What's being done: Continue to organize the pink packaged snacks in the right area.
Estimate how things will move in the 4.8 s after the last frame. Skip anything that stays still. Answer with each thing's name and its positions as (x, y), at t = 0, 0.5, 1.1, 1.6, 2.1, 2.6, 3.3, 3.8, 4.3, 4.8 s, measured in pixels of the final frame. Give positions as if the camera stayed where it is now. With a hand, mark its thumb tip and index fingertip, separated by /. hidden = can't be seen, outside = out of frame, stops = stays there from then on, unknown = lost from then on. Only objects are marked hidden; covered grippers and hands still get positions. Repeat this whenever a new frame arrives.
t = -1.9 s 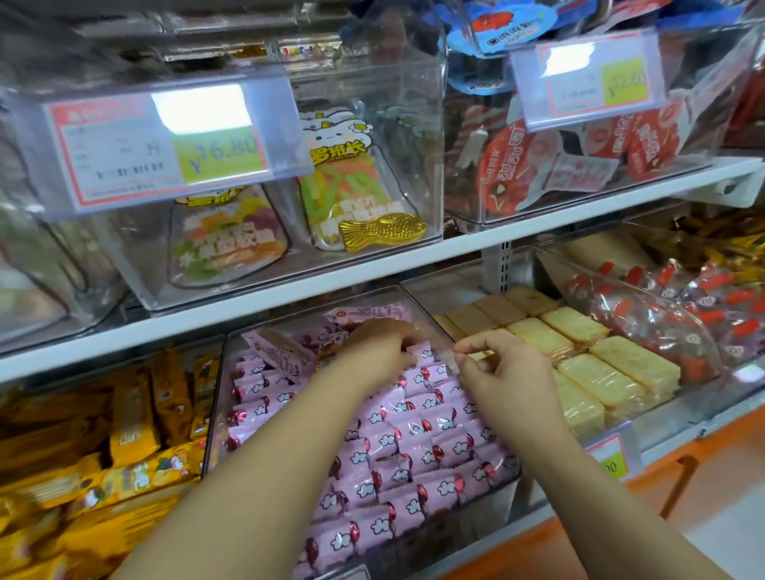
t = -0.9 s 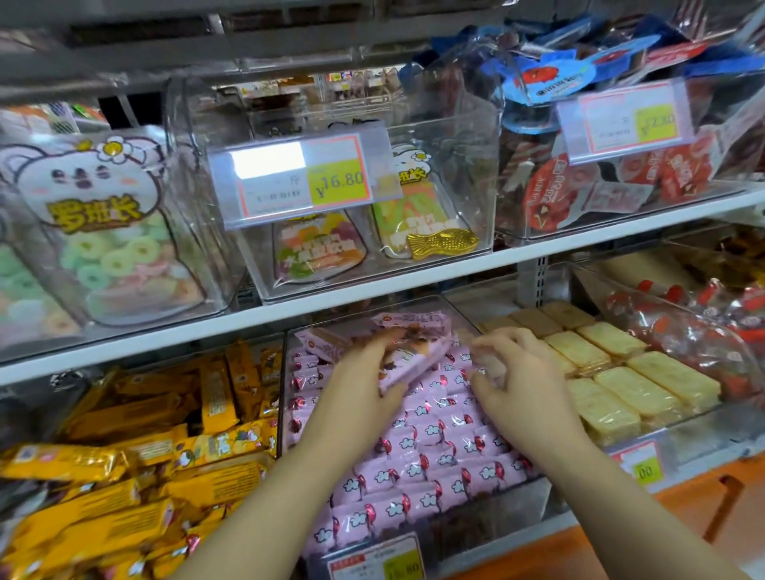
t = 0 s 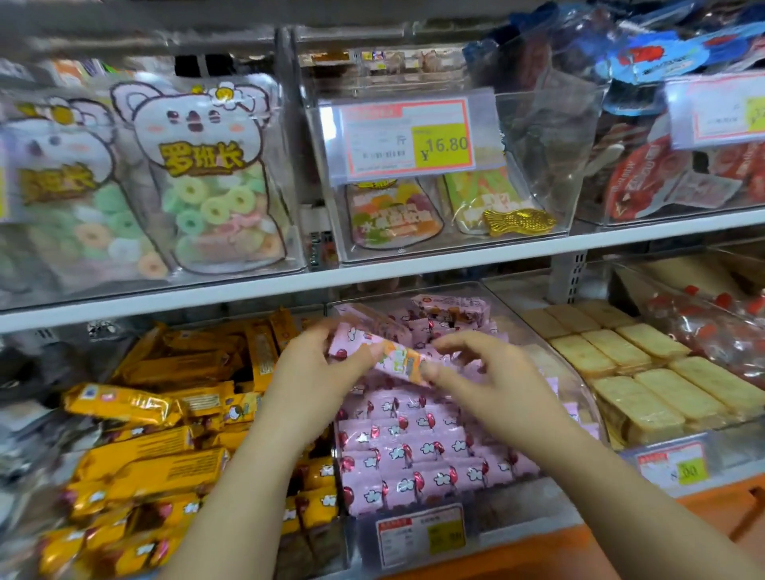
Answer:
pink snack packet: (388, 356) (320, 335) (370, 325) (434, 310) (446, 300) (426, 323) (420, 332) hidden hidden hidden
pink snack packet: (373, 321) (361, 321) (481, 342) (491, 359) (500, 374) (500, 374) (500, 374) (494, 345) (548, 321) (544, 320)
left hand: (382, 345)/(375, 335) (323, 335)/(310, 323) (361, 329)/(359, 295) (429, 322)/(440, 274) (402, 335)/(414, 328) (388, 327)/(403, 332) (394, 330)/(409, 332) (438, 359)/(446, 331) (433, 351)/(443, 332) (428, 321)/(440, 279)
right hand: (421, 366)/(424, 343) (376, 328)/(385, 319) (490, 367)/(500, 330) (440, 325)/(429, 284) (447, 302)/(446, 270) (432, 326)/(428, 320) (442, 328)/(424, 330) (462, 355)/(479, 316) (563, 337)/(556, 318) (569, 325)/(560, 312)

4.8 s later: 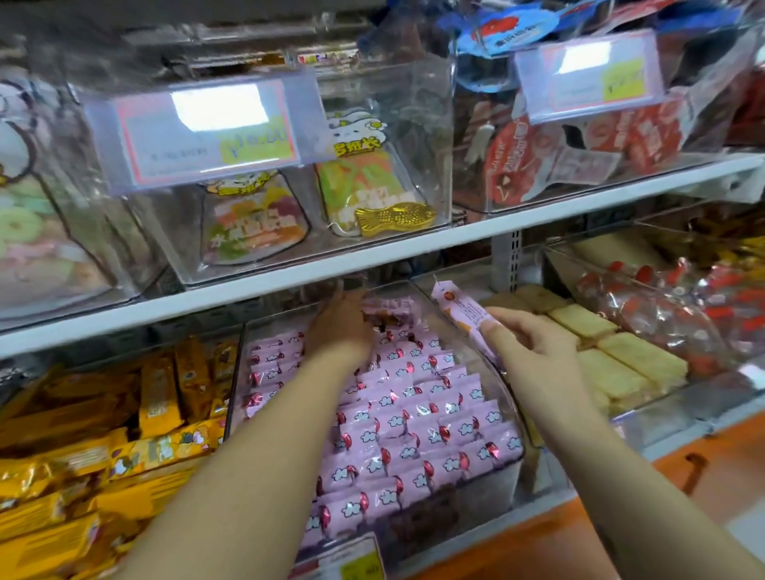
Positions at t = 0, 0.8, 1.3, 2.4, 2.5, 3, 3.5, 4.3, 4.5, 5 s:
pink snack packet: (466, 316) (435, 360) (446, 370) (446, 370) (446, 370) (446, 370) (436, 365) (349, 356) (347, 294) (342, 305)
pink snack packet: (388, 309) (356, 315) (365, 309) (377, 314) (374, 316) (374, 316) hidden hidden hidden hidden
left hand: (358, 328)/(367, 283) (347, 304)/(321, 279) (348, 297)/(337, 276) (361, 310)/(370, 300) (343, 322)/(353, 321) (353, 324)/(357, 317) (331, 337)/(353, 323) (314, 340)/(307, 311) (293, 335)/(299, 313) (300, 339)/(313, 341)
right hand: (482, 320)/(476, 307) (422, 361)/(419, 352) (409, 316)/(397, 304) (412, 321)/(377, 305) (425, 316)/(374, 295) (420, 322)/(387, 320) (385, 367)/(407, 334) (308, 362)/(315, 340) (332, 309)/(337, 288) (335, 284)/(357, 259)

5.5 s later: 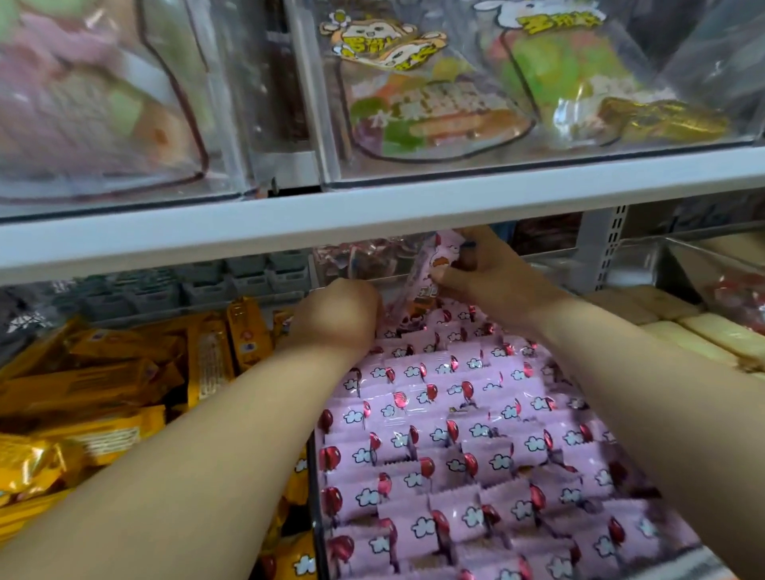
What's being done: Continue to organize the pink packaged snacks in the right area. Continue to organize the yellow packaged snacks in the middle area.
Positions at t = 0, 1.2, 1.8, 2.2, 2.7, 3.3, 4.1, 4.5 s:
pink snack packet: (424, 279) (431, 323) hidden hidden hidden hidden hidden hidden
yellow snack packet: hidden hidden hidden hidden (215, 529) (172, 540) (178, 503) (165, 501)
yellow snack packet: outside outside outside outside outside (83, 574) (68, 559) (78, 528)
left hand: (356, 314)/(374, 320) (418, 331)/(430, 303) (430, 345)/(424, 320) (418, 367)/(428, 340) (160, 467)/(211, 397) outside/(144, 459) outside/(94, 481) (66, 561)/(77, 465)
right hand: (430, 269)/(437, 241) (451, 328)/(434, 309) (453, 331)/(430, 311) (471, 349)/(441, 339) (235, 458)/(218, 412) (206, 496)/(212, 449) (208, 509)/(218, 434) (215, 501)/(201, 436)

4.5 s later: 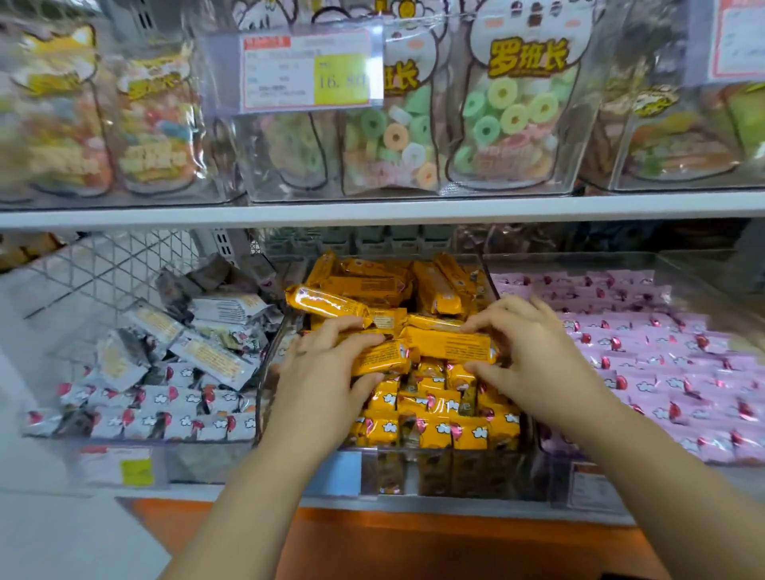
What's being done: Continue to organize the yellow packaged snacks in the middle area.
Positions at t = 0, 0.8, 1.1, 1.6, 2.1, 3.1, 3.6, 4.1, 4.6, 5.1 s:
yellow snack packet: (448, 346) (475, 327) (523, 355) (530, 398) (506, 420) (510, 437) (505, 441) (519, 447) (504, 457) (504, 457)
yellow snack packet: (380, 358) (384, 357) (380, 369) (358, 374) (358, 374) (358, 374) (358, 374) (358, 374) (358, 374) (374, 363)
left hand: (383, 369)/(383, 325) (393, 368)/(382, 314) (414, 376)/(409, 329) (479, 420)/(468, 382) (455, 399)/(458, 389) (468, 406)/(460, 395) (468, 397)/(468, 387) (470, 408)/(470, 386) (427, 399)/(443, 374) (357, 393)/(360, 367)
right hand: (460, 358)/(455, 322) (527, 283)/(510, 304) (529, 298)/(536, 298) (494, 360)/(499, 350) (465, 418)/(487, 399) (499, 458)/(477, 426) (495, 414)/(480, 406) (483, 428)/(476, 417) (450, 370)/(444, 349) (391, 369)/(388, 327)

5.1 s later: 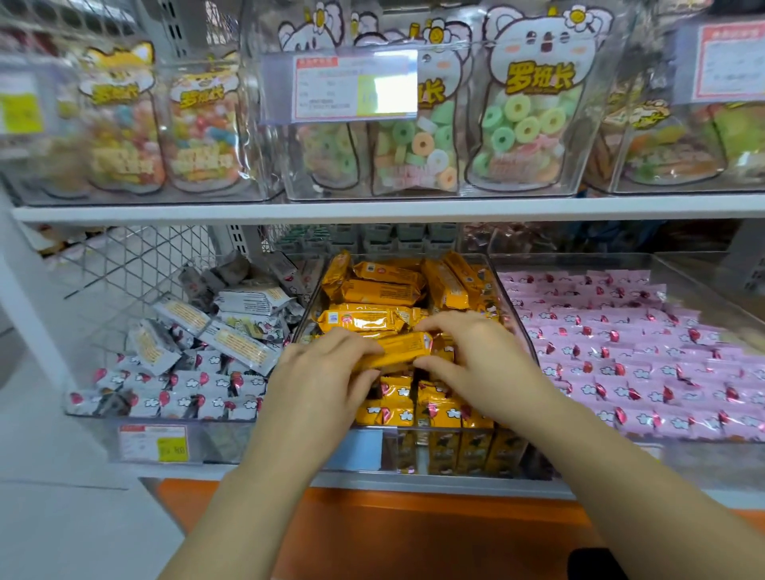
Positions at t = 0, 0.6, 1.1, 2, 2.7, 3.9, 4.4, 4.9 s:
yellow snack packet: (392, 349) (448, 339) (444, 366) (410, 411) (423, 414) (450, 414) stops
yellow snack packet: (424, 318) (424, 318) (424, 318) (424, 318) (424, 318) (465, 325) (529, 320) (521, 344)
left hand: (377, 376)/(380, 352) (407, 394)/(402, 363) (393, 400)/(385, 408) (401, 404)/(396, 411) (397, 399)/(407, 402) (459, 377)/(463, 375) (448, 371)/(455, 367) (445, 370)/(452, 368)
right hand: (409, 354)/(405, 317) (470, 312)/(469, 299) (451, 339)/(450, 324) (406, 411)/(398, 401) (440, 389)/(406, 371) (477, 336)/(475, 296) (520, 334)/(524, 304) (504, 333)/(521, 312)

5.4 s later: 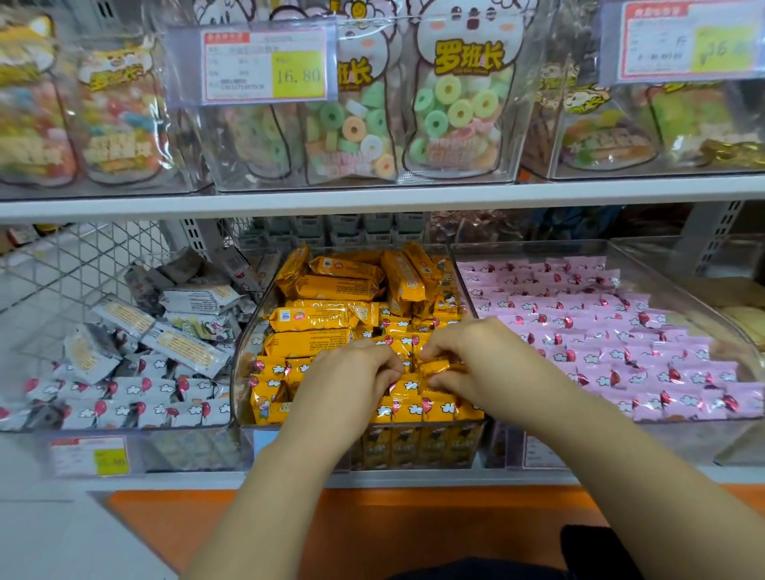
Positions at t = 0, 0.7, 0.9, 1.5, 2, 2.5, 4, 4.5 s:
yellow snack packet: (435, 368) (424, 383) (422, 386) hidden hidden hidden hidden hidden
yellow snack packet: (308, 342) (308, 342) (308, 342) (308, 342) (306, 344) (314, 323) (309, 365) (310, 371)
left hand: (399, 361)/(405, 360) (398, 368)/(406, 357) (378, 364)/(389, 352) (356, 369)/(376, 349) (260, 377)/(279, 361) (260, 367)/(274, 341) (252, 382)/(267, 376) (259, 384)/(290, 361)
right hand: (416, 372)/(407, 344) (415, 373)/(420, 370) (435, 385)/(426, 386) (400, 367)/(406, 364) (338, 340)/(317, 303) (341, 310)/(342, 296) (288, 347)/(292, 330) (290, 347)/(296, 333)

